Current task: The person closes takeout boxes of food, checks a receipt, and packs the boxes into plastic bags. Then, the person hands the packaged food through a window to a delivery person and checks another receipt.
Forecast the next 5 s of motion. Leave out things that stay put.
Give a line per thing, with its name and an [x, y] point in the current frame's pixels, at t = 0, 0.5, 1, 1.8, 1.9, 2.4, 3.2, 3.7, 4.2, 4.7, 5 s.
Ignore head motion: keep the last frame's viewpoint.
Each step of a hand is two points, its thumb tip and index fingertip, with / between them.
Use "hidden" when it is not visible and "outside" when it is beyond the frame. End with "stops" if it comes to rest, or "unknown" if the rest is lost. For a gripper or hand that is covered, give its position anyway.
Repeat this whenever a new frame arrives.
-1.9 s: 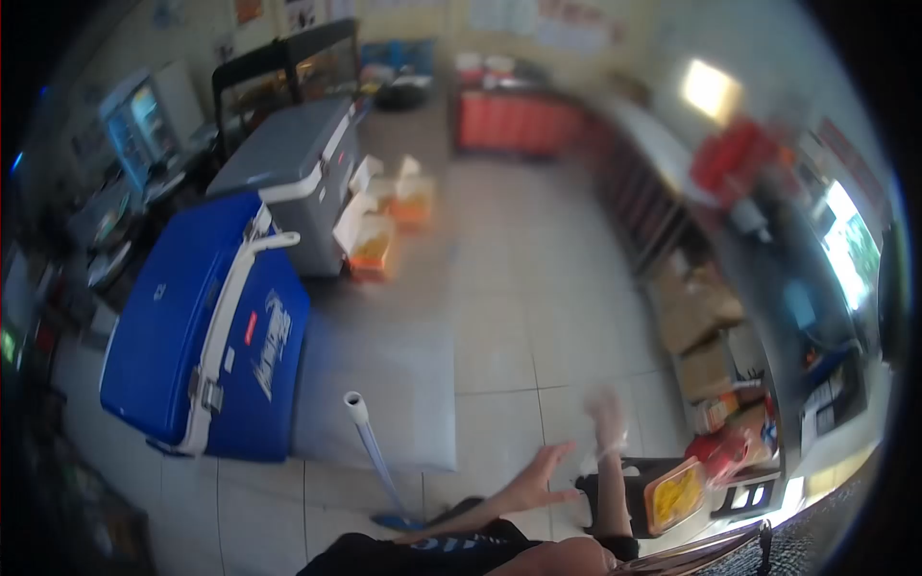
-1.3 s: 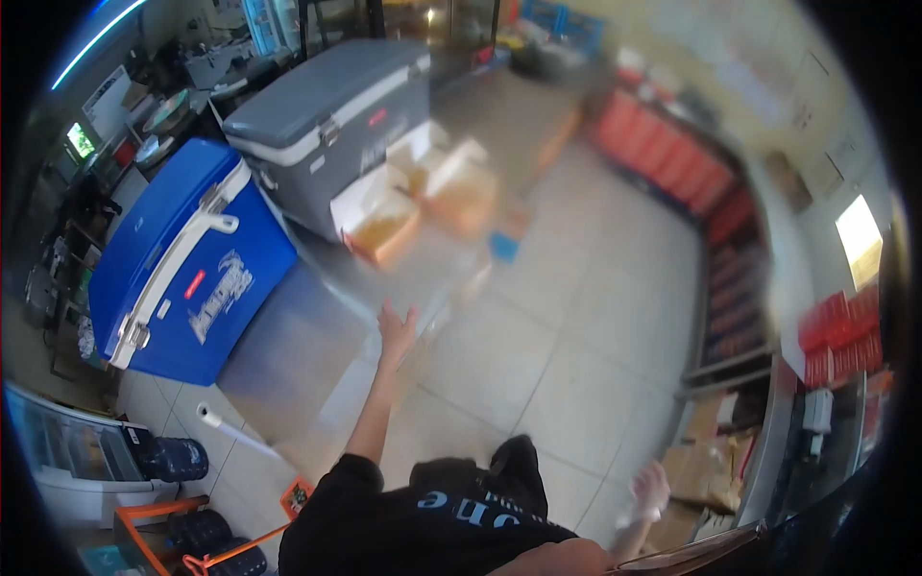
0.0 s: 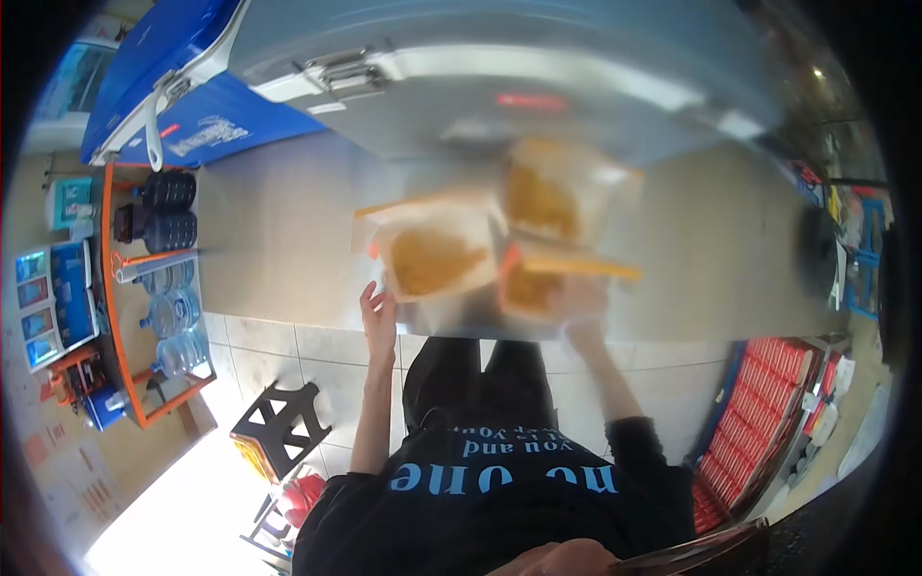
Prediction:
clump of noodles: hidden hidden [485, 408] [552, 314] [556, 309] [566, 293] [633, 398] [757, 291] hidden hidden hidden
left hand: [390, 294]/[374, 282] [350, 276]/[343, 264] [332, 271]/[326, 261] [383, 241]/[387, 240] [380, 238]/[382, 243] [381, 245]/[388, 253] [377, 248]/[385, 248] [371, 248]/[383, 250] [376, 258]/[383, 260] [432, 356]/[382, 302] [363, 251]/[299, 238]
right hand: [552, 288]/[565, 273] [586, 323]/[588, 318] [510, 413]/[500, 391] [570, 286]/[581, 268] [568, 281]/[577, 261] [573, 301]/[582, 292] [629, 452]/[647, 423] [749, 381]/[795, 332] [582, 243]/[582, 231] [435, 244]/[495, 188] [363, 244]/[404, 201]

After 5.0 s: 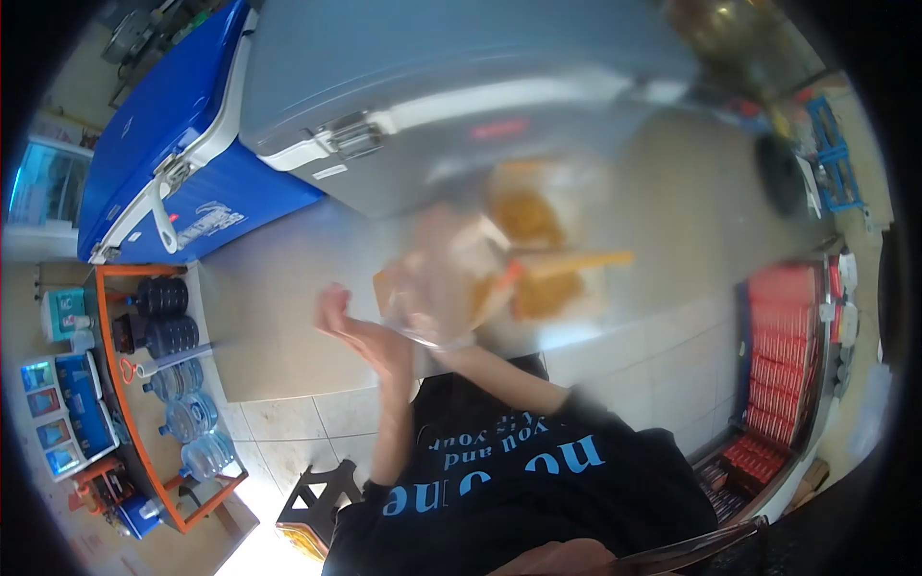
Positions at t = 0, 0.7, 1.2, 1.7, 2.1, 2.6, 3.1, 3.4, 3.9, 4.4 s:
white and orange takeout box: [475, 295] [475, 295] [475, 295] [475, 295] [475, 295] [475, 295] [475, 295] [437, 284] [414, 310] [435, 295]
white and orange takeout box: [555, 288] [581, 288] [592, 283] [592, 294] [627, 283] [622, 283] [611, 292] [612, 288] [613, 280] [613, 280]
left hand: [398, 288]/[343, 283] [593, 262]/[579, 207] [655, 283]/[660, 250] [651, 290]/[645, 254] [617, 319]/[588, 308] [619, 314]/[615, 284] [591, 323]/[585, 303] [427, 346]/[409, 345] [411, 357]/[402, 351] [408, 332]/[392, 322]
right hand: [395, 284]/[418, 241] [637, 282]/[634, 271] [646, 266]/[642, 264] [658, 261]/[656, 244] [593, 315]/[587, 307] [653, 291]/[637, 271] [620, 287]/[618, 278] [392, 315]/[375, 315] [368, 310]/[369, 306] [411, 341]/[407, 336]

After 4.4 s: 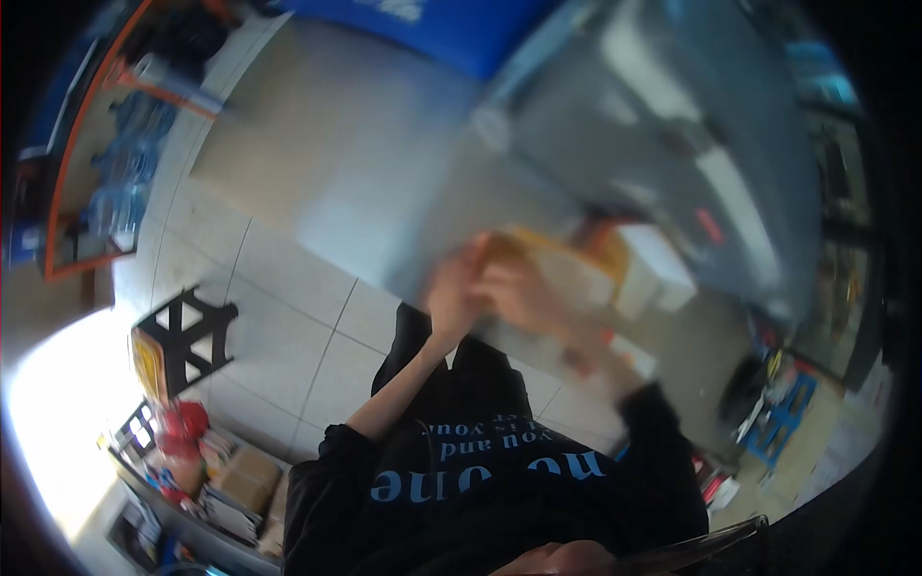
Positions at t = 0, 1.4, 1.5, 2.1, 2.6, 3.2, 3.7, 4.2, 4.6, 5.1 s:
white and orange takeout box: [540, 274] [491, 275] [472, 275] [493, 276] [515, 284] [506, 289] stops
white and orange takeout box: [640, 268] [640, 268] [640, 268] [640, 268] [640, 268] [640, 268] [661, 314] [656, 337] [670, 322] [679, 334]
left hand: [475, 277]/[471, 255] [499, 312]/[495, 261] [468, 330]/[444, 276] [445, 288]/[436, 256] [491, 314]/[529, 281] [498, 315]/[500, 302] [712, 314]/[727, 312] [700, 371]/[707, 359] [691, 366]/[717, 349] [679, 348]/[671, 324]
right hand: [493, 295]/[491, 287] [532, 272]/[550, 248] [493, 269]/[512, 241] [480, 293]/[483, 265] [557, 318]/[546, 290] [553, 310]/[560, 286] [677, 332]/[676, 326] [691, 353]/[689, 348] [705, 353]/[716, 344] [681, 332]/[681, 326]

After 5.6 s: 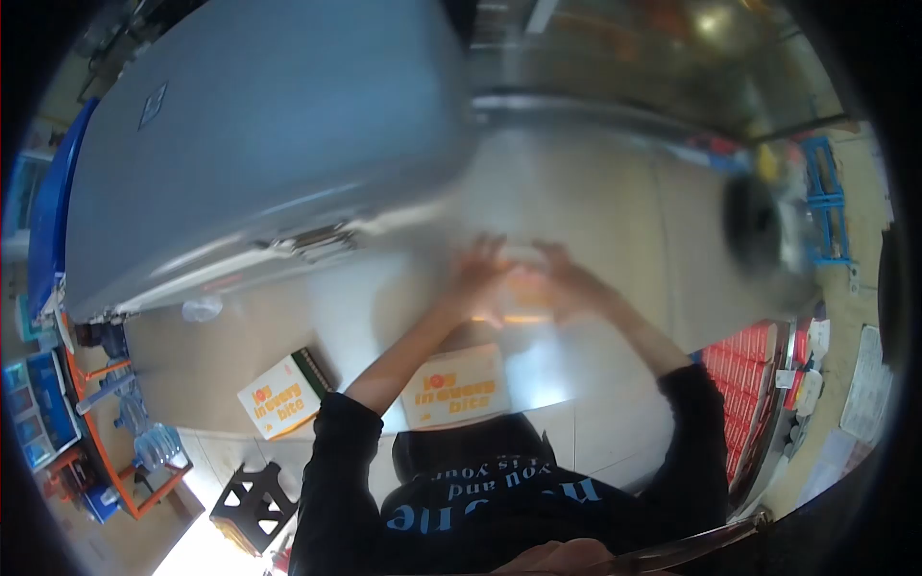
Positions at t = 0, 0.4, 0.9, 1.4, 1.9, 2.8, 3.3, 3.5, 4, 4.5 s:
white and orange takeout box: [285, 395] [285, 395] [285, 395] [285, 395] hidden hidden [773, 467] [769, 460] hidden hidden
white and orange takeout box: [455, 387] [455, 387] [455, 387] [386, 466] [563, 477] [707, 452] [776, 468] [773, 460] hidden hidden
white and orange takeout box: [521, 291] [517, 287] [464, 390] [352, 433] [254, 414] [735, 454] [795, 468] [789, 456] stops
thin black pen: hidden hidden hidden hidden hidden hidden [813, 334] [813, 334] [823, 337] [834, 342]
left hand: [494, 312]/[518, 269] [488, 321]/[510, 287] [443, 430]/[453, 379] [312, 451]/[302, 405] [251, 398]/[270, 366] [752, 432]/[744, 432] [809, 452]/[805, 452] [804, 445]/[799, 438] [813, 400]/[813, 400] [796, 376]/[798, 369]
right hand: [557, 305]/[532, 277] [546, 315]/[529, 287] [514, 417]/[483, 388] [369, 453]/[375, 374] [283, 417]/[276, 368] [741, 486]/[735, 466] [784, 492]/[787, 480] [777, 478]/[778, 469] [831, 388]/[830, 385] [833, 346]/[833, 344]

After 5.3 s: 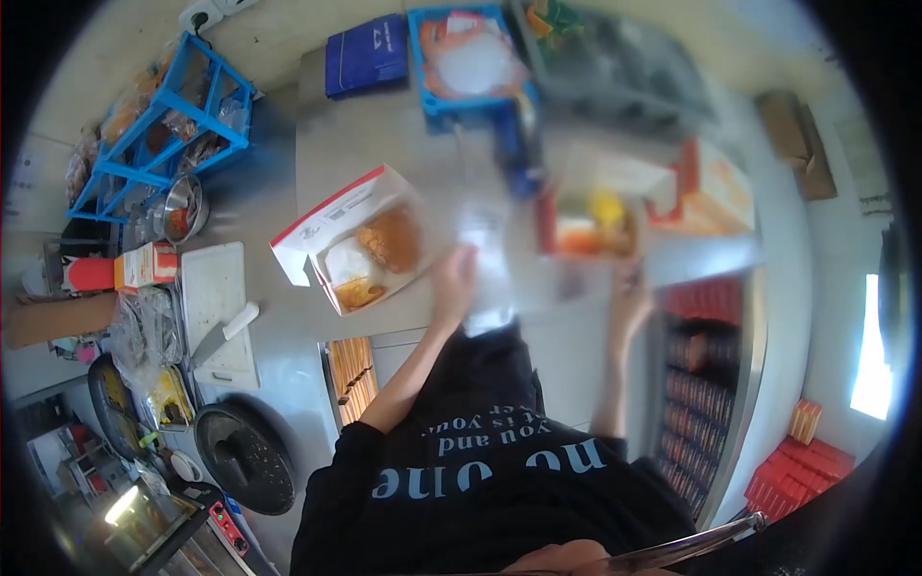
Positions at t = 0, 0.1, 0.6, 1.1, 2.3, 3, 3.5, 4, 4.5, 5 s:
white paper receipt: [487, 274] [495, 278] [497, 263] [526, 275] [509, 258] stops
thin black pen: [462, 180] [473, 194] [519, 254] hidden [521, 256] [537, 295] [552, 299] [553, 306] [550, 333] [523, 278]
left hand: [478, 256]/[474, 246] [478, 252]/[476, 244] [460, 277]/[459, 252] [505, 264]/[512, 237] [499, 275]/[486, 226] [498, 278]/[486, 229] [503, 279]/[487, 229] [503, 281]/[486, 228] [503, 288]/[487, 228] [508, 296]/[488, 230]
right hand: [614, 262]/[624, 260] [548, 277]/[559, 266] [508, 263]/[506, 237] [520, 265]/[525, 249] [510, 246]/[525, 262] [509, 256]/[520, 268] [513, 267]/[525, 275] [518, 274]/[533, 284] [509, 286]/[520, 296] [536, 288]/[536, 267]

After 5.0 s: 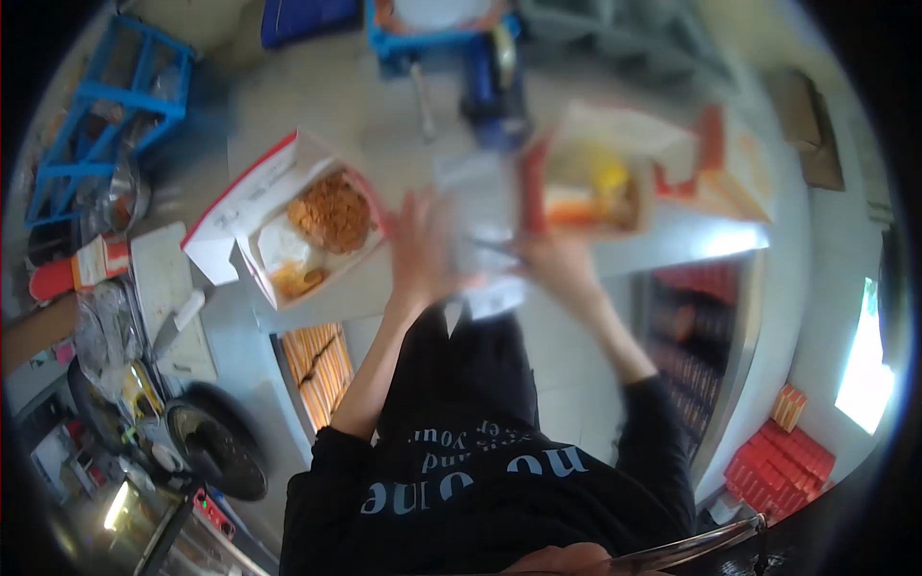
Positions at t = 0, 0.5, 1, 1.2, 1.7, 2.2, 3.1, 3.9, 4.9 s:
red takeout box with rice and sides: [591, 181] [591, 177] [599, 196] [601, 200] [597, 192] [600, 199] stops
red takeout box with fried chicken: [303, 228] [303, 228] [303, 228] [303, 228] [303, 228] [303, 228] [303, 228] [289, 253] [335, 246]
left hand: [476, 278]/[450, 195] [568, 225]/[578, 163] [658, 209]/[670, 162] [656, 219]/[664, 181] [597, 284]/[544, 230] [566, 248]/[545, 204] [233, 207]/[229, 179] [298, 285]/[250, 226] [297, 301]/[293, 236]
right hand: [512, 269]/[513, 242] [658, 197]/[655, 180] [657, 186]/[650, 178] [656, 188]/[650, 190] [554, 217]/[555, 167] [595, 229]/[583, 200] [387, 206]/[379, 191] [284, 221]/[273, 170] [373, 282]/[319, 243]

